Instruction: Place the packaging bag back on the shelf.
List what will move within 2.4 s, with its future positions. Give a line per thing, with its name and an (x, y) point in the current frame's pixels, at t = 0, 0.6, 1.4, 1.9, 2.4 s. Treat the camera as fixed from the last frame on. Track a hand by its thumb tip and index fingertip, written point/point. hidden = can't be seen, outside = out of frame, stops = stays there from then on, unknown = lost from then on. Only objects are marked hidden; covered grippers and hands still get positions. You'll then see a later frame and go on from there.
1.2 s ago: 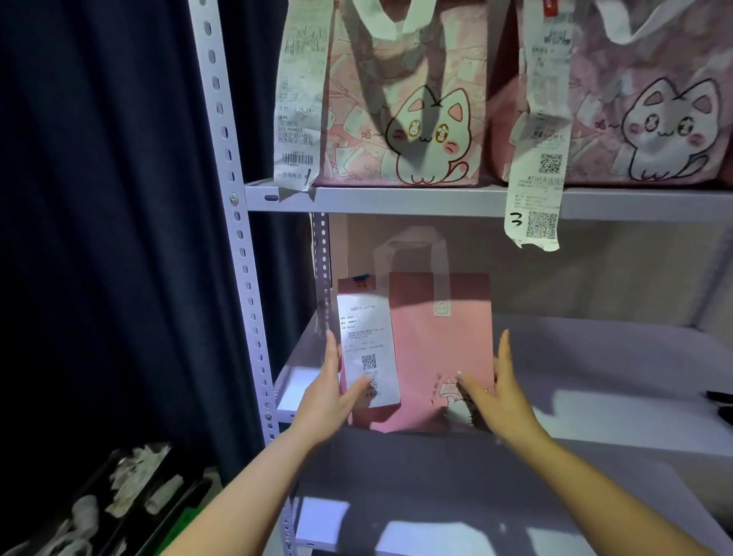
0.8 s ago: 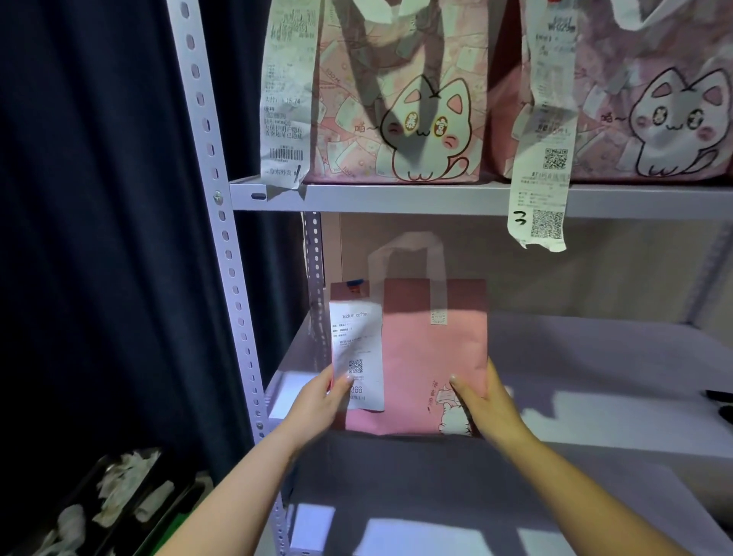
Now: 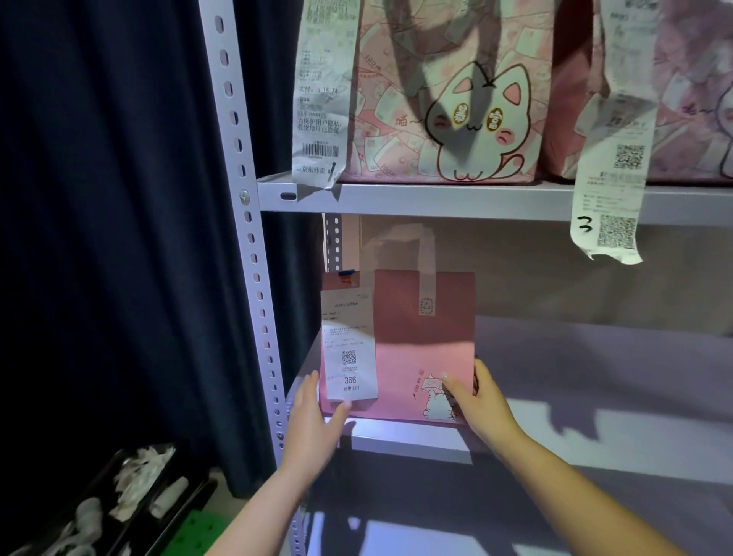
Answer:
plain pink packaging bag with receipt: (397, 346) (369, 334) (369, 334) hidden hidden
left hand: (345, 402)/(326, 369) (530, 432)/(494, 368) outside outside outside
right hand: (443, 377)/(456, 359) (618, 436)/(639, 383) outside outside outside

